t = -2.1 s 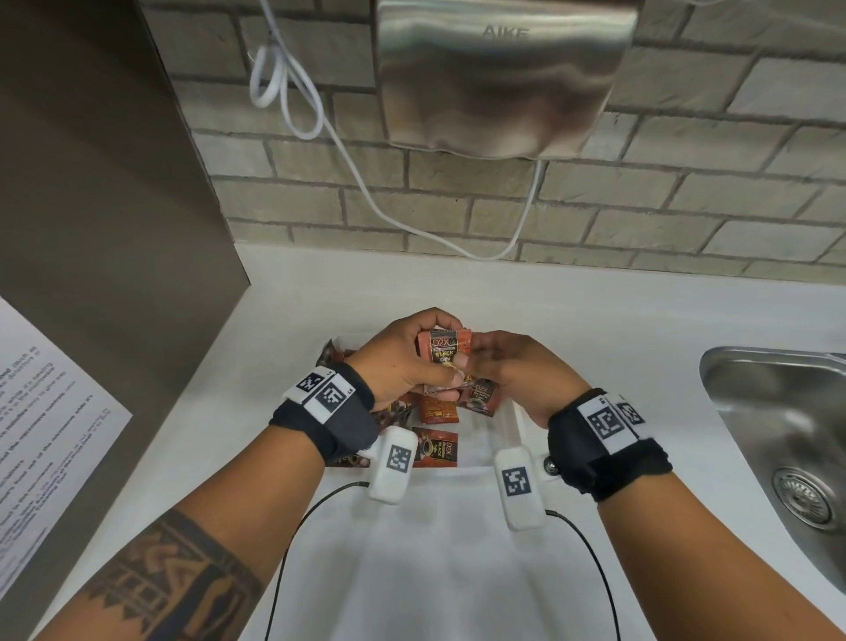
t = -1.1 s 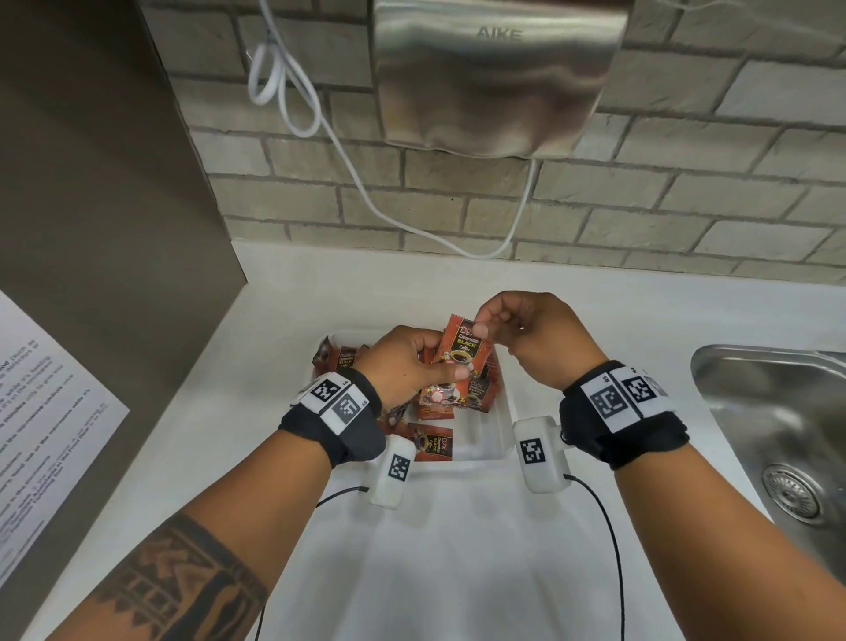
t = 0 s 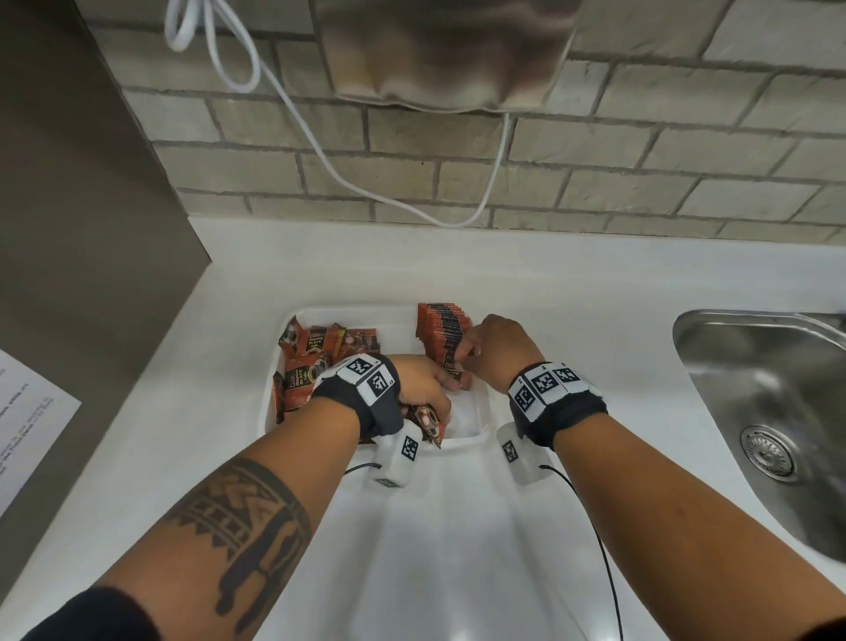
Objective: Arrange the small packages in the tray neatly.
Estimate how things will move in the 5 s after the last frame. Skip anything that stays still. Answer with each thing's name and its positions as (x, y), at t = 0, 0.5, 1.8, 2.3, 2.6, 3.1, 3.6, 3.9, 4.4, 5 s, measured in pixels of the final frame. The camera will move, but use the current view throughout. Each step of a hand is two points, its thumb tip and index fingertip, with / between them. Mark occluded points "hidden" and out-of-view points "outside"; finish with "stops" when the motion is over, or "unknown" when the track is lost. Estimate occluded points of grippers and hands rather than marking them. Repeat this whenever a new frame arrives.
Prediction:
orange coffee sachet: hidden hidden (446, 345) (457, 374) (457, 374) (457, 373) (460, 373) hidden hidden hidden
orange coffee sachet: hidden hidden hidden hidden hidden hidden hidden (438, 365) (450, 331) (456, 367)
orange coffee sachet: (426, 422) (425, 419) (421, 393) (417, 420) (428, 418) (425, 420) (422, 417) (425, 391) (422, 385) (390, 410)
left hand: (451, 418)/(460, 387) (447, 414)/(455, 396) (452, 373)/(450, 361) (445, 409)/(451, 397) (455, 408)/(457, 391) (451, 411)/(457, 400) (453, 404)/(456, 397) (456, 375)/(454, 361) (448, 355)/(453, 355) (426, 395)/(430, 399)
right hand: (464, 361)/(457, 367) (463, 367)/(462, 357) (457, 333)/(462, 330) (466, 362)/(461, 369) (465, 368)/(457, 368) (464, 367)/(462, 357) (461, 352)/(464, 350) (446, 365)/(454, 354) (466, 329)/(465, 331) (470, 340)/(468, 341)

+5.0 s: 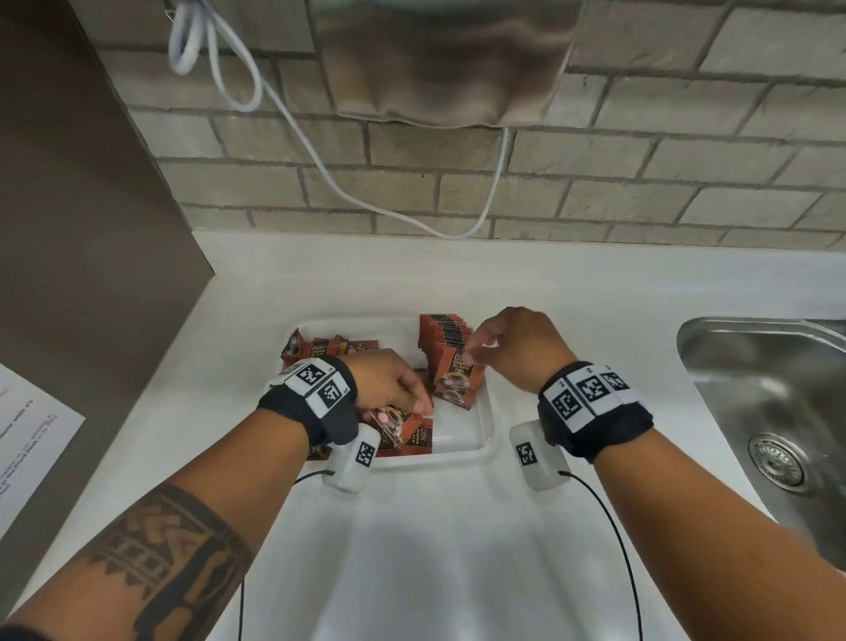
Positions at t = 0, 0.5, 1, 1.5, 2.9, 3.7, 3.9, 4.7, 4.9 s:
orange coffee sachet: hidden hidden hidden hidden (458, 370) (463, 391) (464, 391) (463, 394) hidden
orange coffee sachet: hidden hidden hidden hidden hidden (431, 412) (443, 416) (434, 409) (435, 386)
orange coffee sachet: (393, 423) (428, 433) (434, 433) (426, 430) (422, 400) (404, 434) (415, 433) (408, 432) (412, 418)
left hand: (429, 407)/(433, 411) (453, 420)/(461, 409) (459, 420)/(468, 408) (455, 416)/(466, 411) (458, 380)/(457, 347) (431, 445)/(460, 411) (439, 437)/(464, 405) (437, 436)/(443, 419) (448, 408)/(439, 389)
right hand: (473, 352)/(471, 353) (463, 385)/(454, 372) (469, 380)/(458, 369) (470, 374)/(467, 365) (465, 349)/(466, 346) (471, 377)/(468, 384) (469, 386)/(464, 385) (466, 374)/(470, 372) (447, 380)/(454, 377)

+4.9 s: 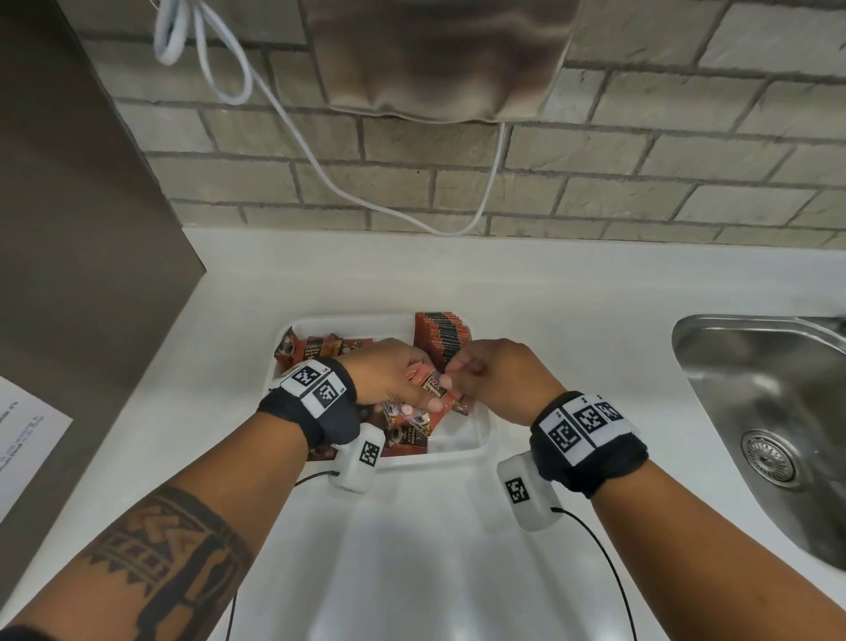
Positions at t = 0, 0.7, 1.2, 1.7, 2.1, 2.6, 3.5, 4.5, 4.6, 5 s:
orange coffee sachet: (431, 386) (451, 389) (462, 398) (460, 397) (458, 396) hidden hidden hidden hidden hidden
orange coffee sachet: (407, 418) (401, 400) (413, 426) (413, 424) (412, 403) (434, 389) (465, 400) (455, 397) stops
orange coffee sachet: (407, 441) (407, 441) (407, 441) (407, 441) (407, 441) (407, 441) hidden (402, 434) (401, 433) (393, 424)
left hand: (444, 408)/(434, 388) (407, 413)/(408, 410) (444, 422)/(458, 410) (437, 421)/(451, 413) (419, 398)/(421, 390) (425, 415)/(418, 392) (452, 433)/(448, 427) (402, 413)/(416, 371) (403, 403)/(415, 383) (384, 404)/(392, 394)
right hand: (442, 380)/(450, 376) (472, 368)/(468, 379) (463, 385)/(460, 385) (462, 390)/(460, 384) (458, 367)/(465, 370) (458, 370)/(453, 379) (470, 398)/(470, 389) (398, 446)/(431, 456) (389, 444)/(429, 463) (374, 438)/(416, 472)

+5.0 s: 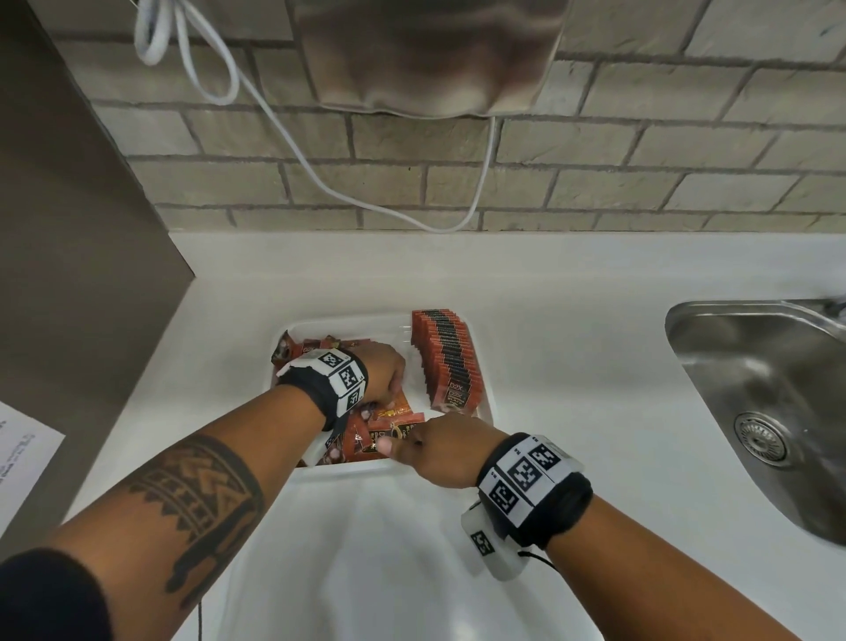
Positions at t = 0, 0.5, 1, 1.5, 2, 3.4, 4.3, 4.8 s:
orange coffee sachet: (400, 426) (406, 429) (393, 412) (388, 358) (371, 305) (448, 318) (439, 376) (437, 361)
orange coffee sachet: (368, 440) (368, 440) (376, 434) (367, 396) (376, 360) (429, 367) (424, 383) (428, 370)
left hand: (385, 405)/(392, 394) (397, 445)/(400, 415) (393, 423)/(388, 406) (383, 375)/(374, 370) (377, 331)/(388, 313) (418, 368)/(414, 351) (439, 422)/(468, 315) (446, 385)/(454, 306)
right hand: (379, 439)/(422, 471) (397, 438)/(435, 459) (421, 426)/(442, 440) (395, 408)/(404, 390) (377, 365)/(401, 349) (430, 303)/(420, 322) (422, 355)/(400, 343) (423, 346)/(408, 330)

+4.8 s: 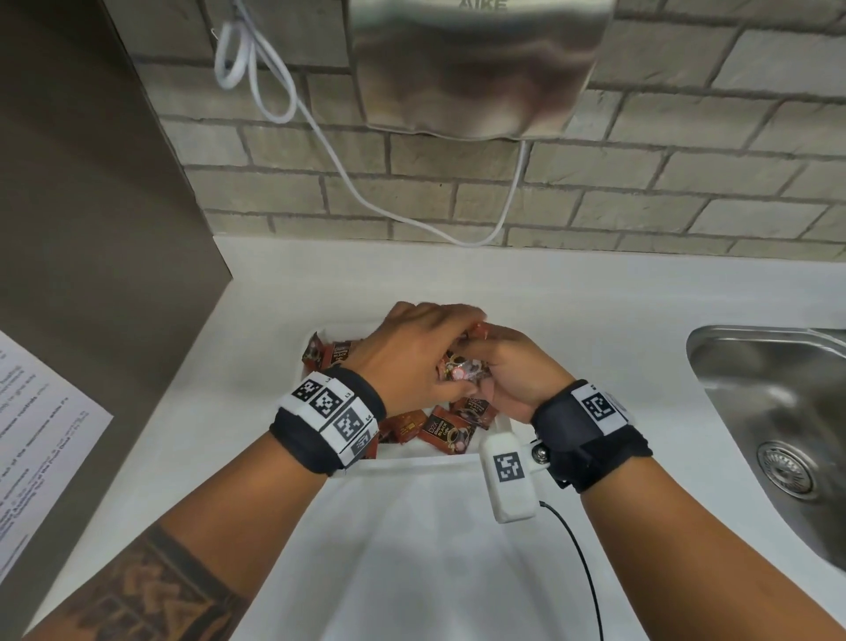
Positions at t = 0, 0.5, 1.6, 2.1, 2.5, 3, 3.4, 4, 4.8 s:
orange coffee sachet: (463, 365) (474, 353) (477, 400) (481, 407) (480, 408) (481, 407) (482, 416) (484, 415) hidden
orange coffee sachet: (456, 371) (465, 363) (414, 395) hidden hidden hidden hidden (453, 382) (489, 414)
left hand: (470, 389)/(480, 314) (478, 387)/(493, 301) (419, 418)/(432, 390) (453, 417)/(482, 418) (449, 421)/(473, 424) (452, 424)/(487, 424) (452, 426)/(482, 428) (463, 395)/(461, 349) (470, 435)/(498, 432)
right hand: (450, 350)/(435, 335) (461, 346)/(441, 337) (497, 381)/(499, 383) (486, 396)/(487, 391) (489, 405)/(487, 379) (487, 407)/(486, 379) (491, 409)/(490, 382) (479, 380)/(485, 366) (493, 400)/(492, 396)

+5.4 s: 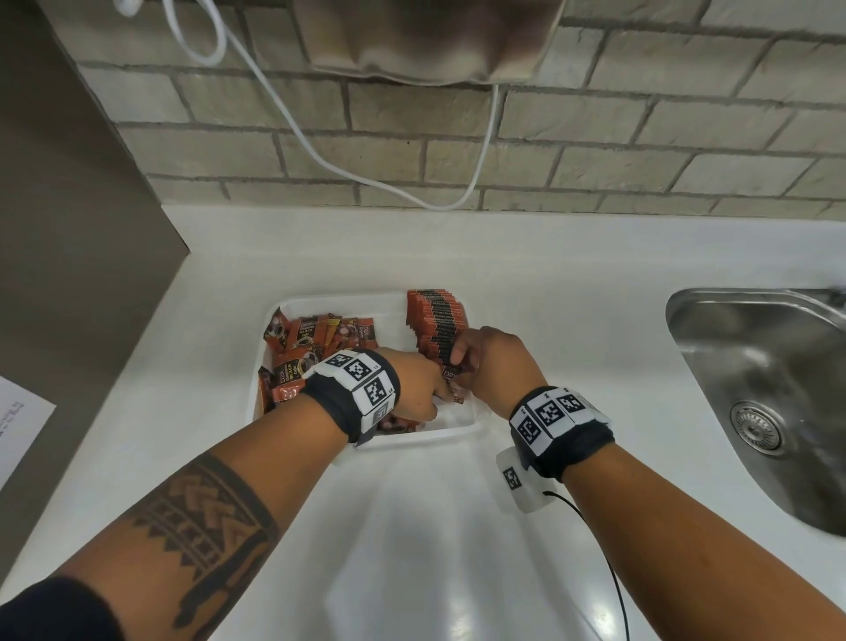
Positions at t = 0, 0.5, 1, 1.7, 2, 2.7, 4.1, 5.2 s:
bunch of orange coffee sachets: hidden (316, 330) (337, 341) (292, 340) (321, 357) (283, 335) (335, 299) (328, 284)
left hand: (436, 403)/(462, 393) (426, 395)/(438, 401) (335, 343)/(343, 327) (280, 323)/(303, 325) (334, 345)/(335, 332) (279, 318)/(281, 302) (335, 304)/(336, 273) (339, 282)/(327, 267)
right hand: (460, 381)/(455, 365) (463, 376)/(465, 357) (390, 409)/(388, 384) (391, 378)/(382, 376) (344, 344)/(341, 335) (309, 415)/(301, 398) (339, 308)/(358, 306) (348, 290)/(361, 269)

